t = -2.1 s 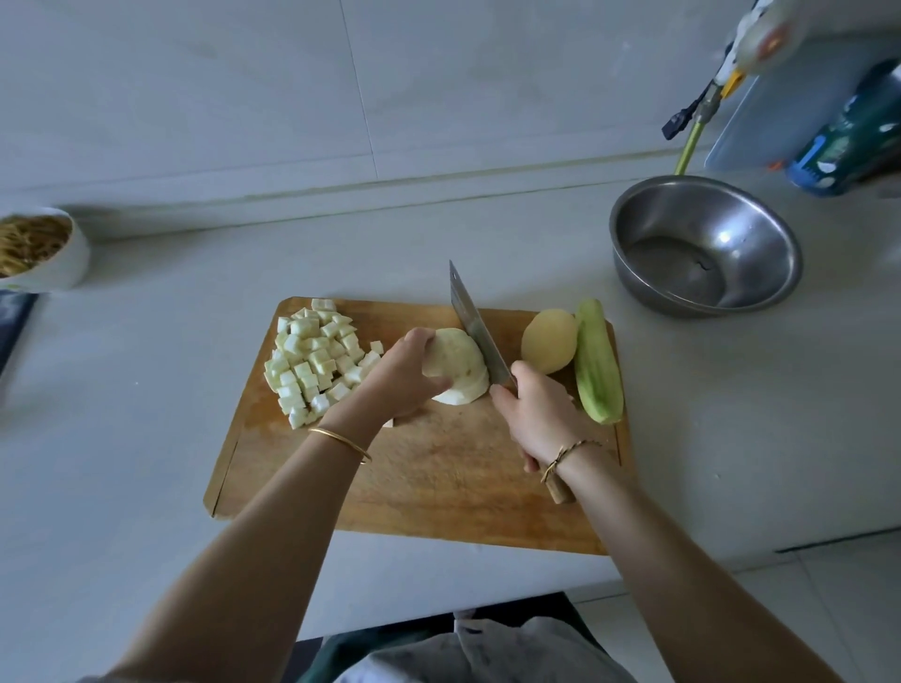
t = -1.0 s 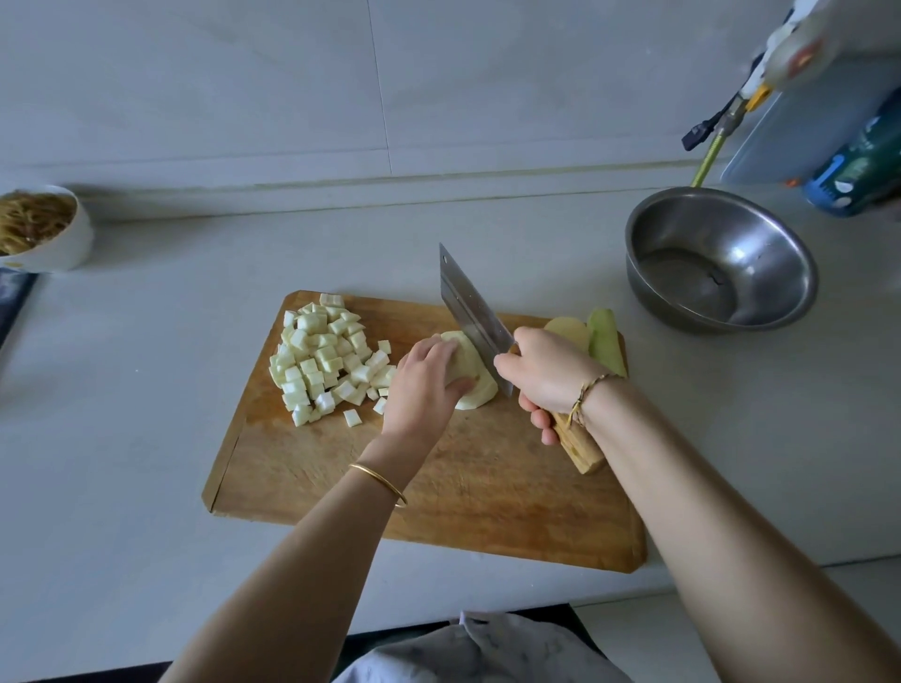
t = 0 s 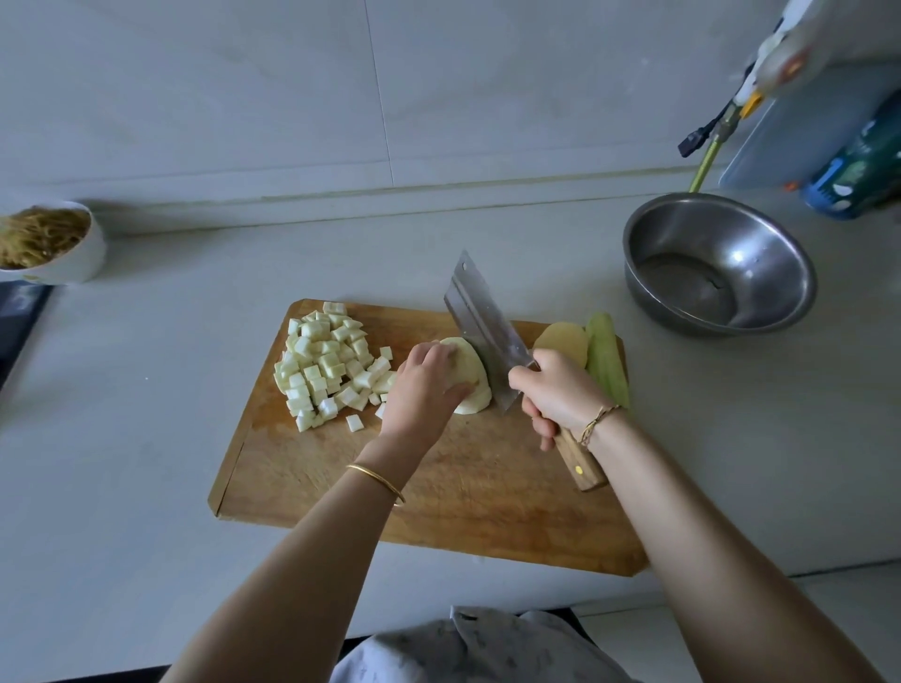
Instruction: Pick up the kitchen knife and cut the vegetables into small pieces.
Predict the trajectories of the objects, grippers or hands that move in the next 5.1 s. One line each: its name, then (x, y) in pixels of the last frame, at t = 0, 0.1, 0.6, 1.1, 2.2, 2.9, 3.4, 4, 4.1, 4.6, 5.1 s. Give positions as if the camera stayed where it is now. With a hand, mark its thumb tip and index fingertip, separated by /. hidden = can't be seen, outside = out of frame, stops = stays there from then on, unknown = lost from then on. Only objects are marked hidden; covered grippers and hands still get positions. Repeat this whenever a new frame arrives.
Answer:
steel cleaver with wooden handle: (494, 338) (504, 326) (492, 337) (478, 338) (479, 347) (500, 327) (479, 338) (463, 350) (463, 350) (475, 347) (473, 340)
left hand: (469, 382)/(452, 345) (469, 381)/(451, 344) (467, 380)/(449, 342) (467, 379)/(450, 343) (467, 380)/(447, 345) (458, 377)/(446, 344) (460, 378)/(445, 352) (458, 378)/(444, 350) (459, 378)/(445, 350) (457, 378)/(441, 352) (447, 375)/(440, 355)
right hand: (517, 378)/(512, 368) (527, 366)/(526, 370) (519, 369)/(527, 381) (507, 371)/(502, 376) (501, 391)/(505, 396) (526, 364)/(533, 374) (510, 372)/(509, 384) (486, 391)/(492, 408) (486, 394)/(492, 411) (502, 386)/(501, 388) (509, 377)/(510, 387)

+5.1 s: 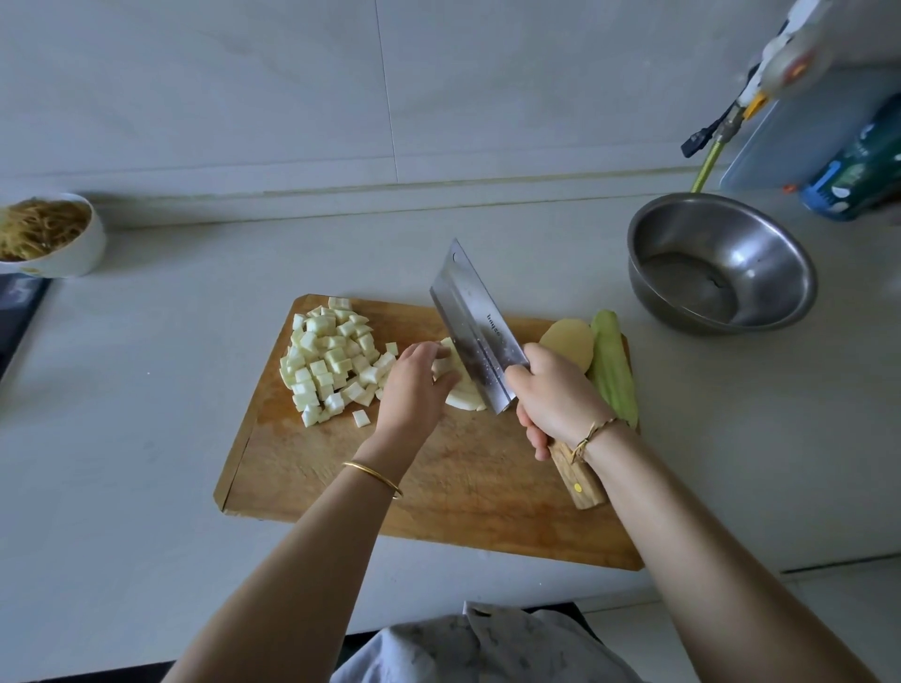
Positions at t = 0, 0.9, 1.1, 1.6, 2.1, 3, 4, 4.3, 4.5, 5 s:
steel cleaver with wooden handle: (483, 335) (463, 345) (471, 347) (490, 322) (458, 318) (517, 279) (510, 311) (529, 300) (525, 301) (519, 305)
pale peeled eggplant slices: (460, 379) (459, 375) (459, 375) (465, 375) (466, 368) (466, 368) (486, 362) (472, 359) stops
left hand: (454, 370)/(446, 351) (455, 368)/(445, 351) (454, 369)/(444, 351) (445, 360)/(443, 343) (410, 332)/(407, 326) (419, 374)/(443, 355) (485, 353)/(436, 320) (518, 374)/(461, 331) (505, 382)/(462, 336) (460, 404)/(499, 339)
right hand: (518, 372)/(520, 382) (481, 390)/(487, 405) (490, 387)/(495, 402) (508, 371)/(521, 389) (487, 402)/(513, 380) (521, 325)/(543, 325) (530, 352)/(540, 350) (546, 339)/(552, 334) (544, 341)/(551, 337) (539, 349)/(548, 345)

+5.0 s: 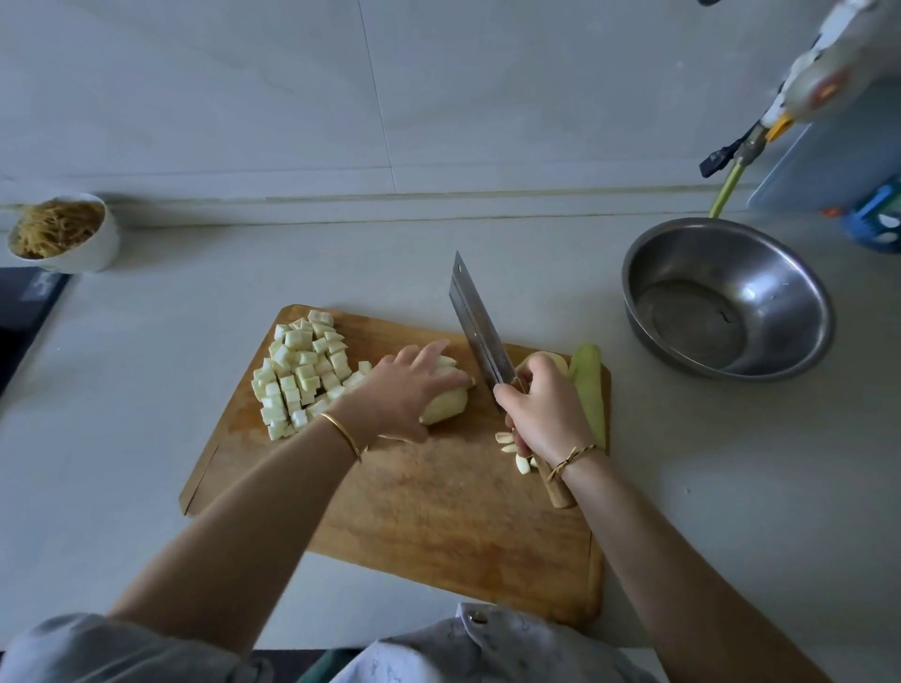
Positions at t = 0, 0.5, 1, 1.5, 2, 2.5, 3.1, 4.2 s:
steel cleaver with wooden handle: (486, 338) (465, 358) (470, 350) (452, 359) (452, 365) (450, 366) (454, 364) (436, 365)
pale peeled eggplant slices: (441, 390) (435, 388) (432, 391) (430, 384) (432, 387) (430, 387) (425, 388) (421, 388)
left hand: (425, 430)/(473, 367) (442, 431)/(434, 332) (448, 424)/(426, 330) (451, 413)/(427, 337) (451, 415)/(428, 340) (451, 420)/(428, 343) (443, 396)/(417, 341) (441, 396)/(417, 346)
right hand: (501, 385)/(513, 381) (477, 402)/(488, 401) (482, 391)/(496, 396) (472, 386)/(482, 400) (480, 390)/(476, 398) (475, 407)/(477, 420) (486, 408)/(481, 416) (457, 408)/(458, 424)

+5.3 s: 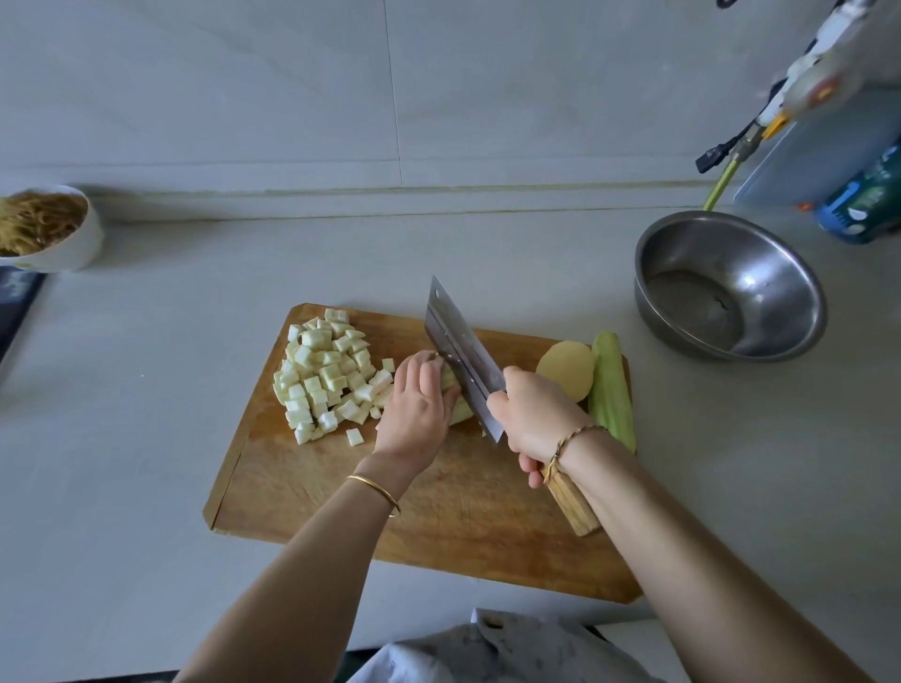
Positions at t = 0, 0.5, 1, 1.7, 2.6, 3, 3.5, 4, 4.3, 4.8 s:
steel cleaver with wooden handle: (472, 363) (465, 369) (481, 360) (468, 348) (434, 349) (475, 319) (464, 352) (454, 359) (455, 365) (446, 369)
pale peeled eggplant slices: (449, 390) (448, 390) (453, 397) (437, 410) (437, 410) (437, 410) (442, 410) (439, 408) stops
left hand: (455, 386)/(440, 372) (457, 387)/(439, 375) (440, 369)/(434, 358) (472, 347)/(437, 313) (368, 357)/(372, 356) (373, 373)/(373, 378) (437, 385)/(431, 371) (437, 391)/(432, 383) stops
right hand: (500, 387)/(494, 389) (488, 410)/(489, 425) (513, 404)/(526, 424) (486, 398)/(516, 387) (462, 424)/(482, 399) (501, 369)/(522, 367) (494, 384)/(505, 414) (483, 373)/(482, 394) (483, 382)/(480, 398) (465, 404)/(468, 428)

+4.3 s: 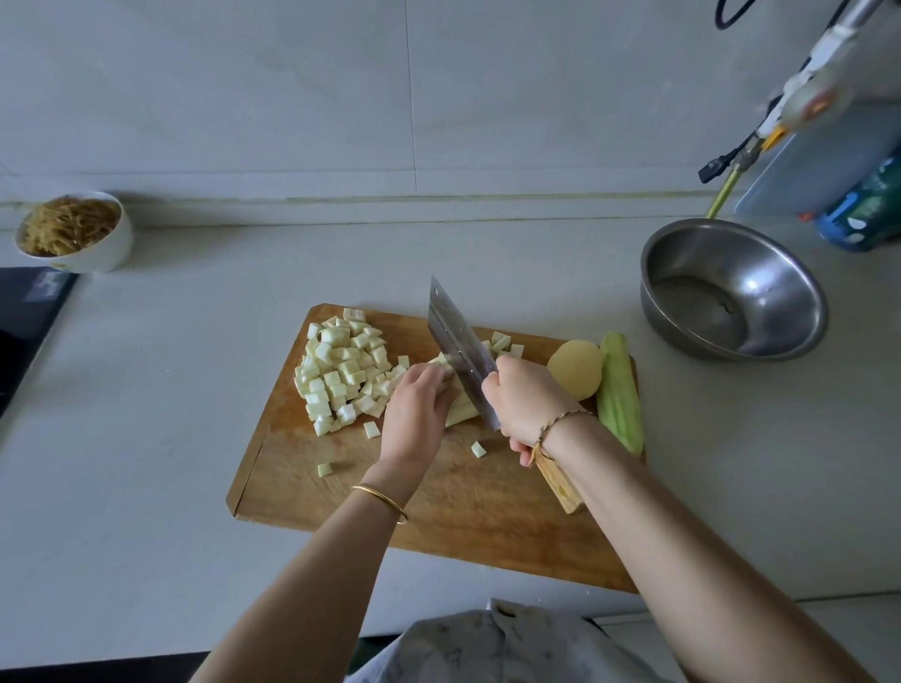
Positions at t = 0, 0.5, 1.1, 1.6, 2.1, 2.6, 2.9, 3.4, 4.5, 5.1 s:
steel cleaver with wooden handle: (470, 358) (460, 363) (477, 350) (467, 359) (455, 362) (456, 362) (468, 357) (461, 357) (449, 371) (479, 345)
left hand: (450, 388)/(448, 376) (450, 387)/(449, 374) (450, 385)/(442, 374) (448, 387)/(440, 378) (448, 387)/(441, 377) (451, 388)/(442, 377) (451, 393)/(440, 375) (435, 394)/(431, 379) (434, 397)/(432, 394) (420, 375)/(418, 355)
right hand: (497, 373)/(494, 389) (478, 397)/(481, 420) (504, 394)/(508, 413) (494, 389)/(494, 403) (475, 399)/(475, 412) (477, 401)/(479, 421) (494, 404)/(496, 424) (487, 406)/(488, 423) (465, 414)/(467, 432) (497, 393)/(496, 410)

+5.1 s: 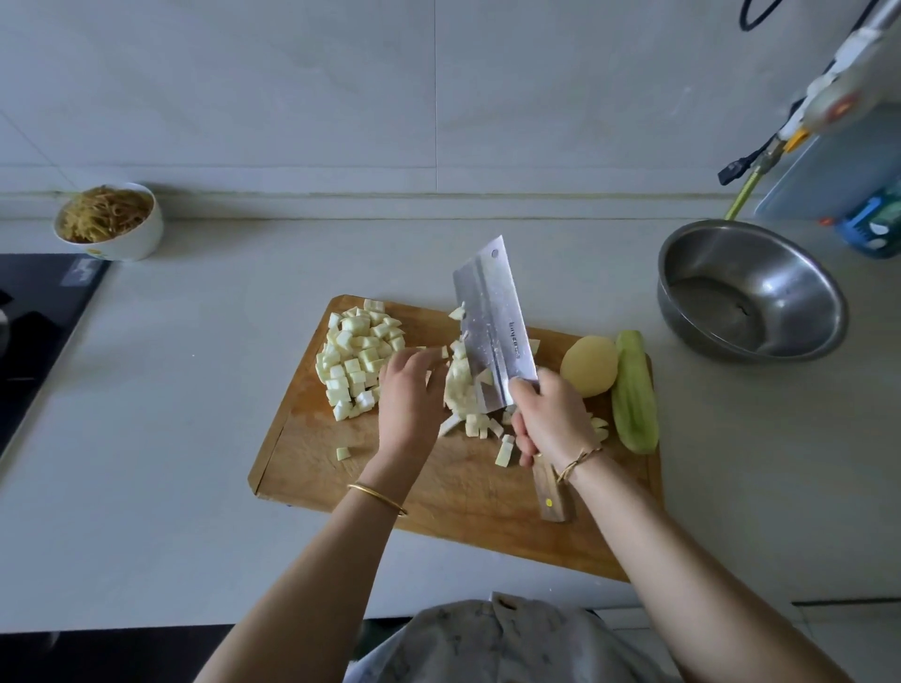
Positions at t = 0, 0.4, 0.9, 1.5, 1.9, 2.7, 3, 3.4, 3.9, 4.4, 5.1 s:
steel cleaver with wooden handle: (498, 335) (506, 337) (518, 331) (505, 358) (537, 360) (490, 357) (550, 381) (632, 380) (626, 346) (623, 345) (629, 351)
pale peeled eggplant slices: (466, 384) (466, 384) (466, 384) (466, 384) (466, 384) (466, 384) (466, 384) (466, 384) (516, 373) (520, 379) (503, 380)
left hand: (439, 364)/(437, 345) (480, 346)/(466, 307) (433, 332)/(434, 326) (485, 328)/(488, 304) (396, 385)/(389, 366) (378, 419)/(374, 433) (419, 359)/(426, 355) (559, 433)/(569, 416) (513, 415)/(533, 399) (509, 351)/(520, 346) (533, 340)/(523, 343)
right hand: (515, 383)/(513, 400) (518, 381)/(522, 392) (547, 376)/(553, 399) (521, 411)/(550, 382) (549, 416)/(560, 409) (500, 414)/(506, 410) (561, 439)/(565, 436) (650, 448)/(656, 446) (644, 411)/(649, 407) (639, 407)/(645, 413) (648, 415)/(647, 417)

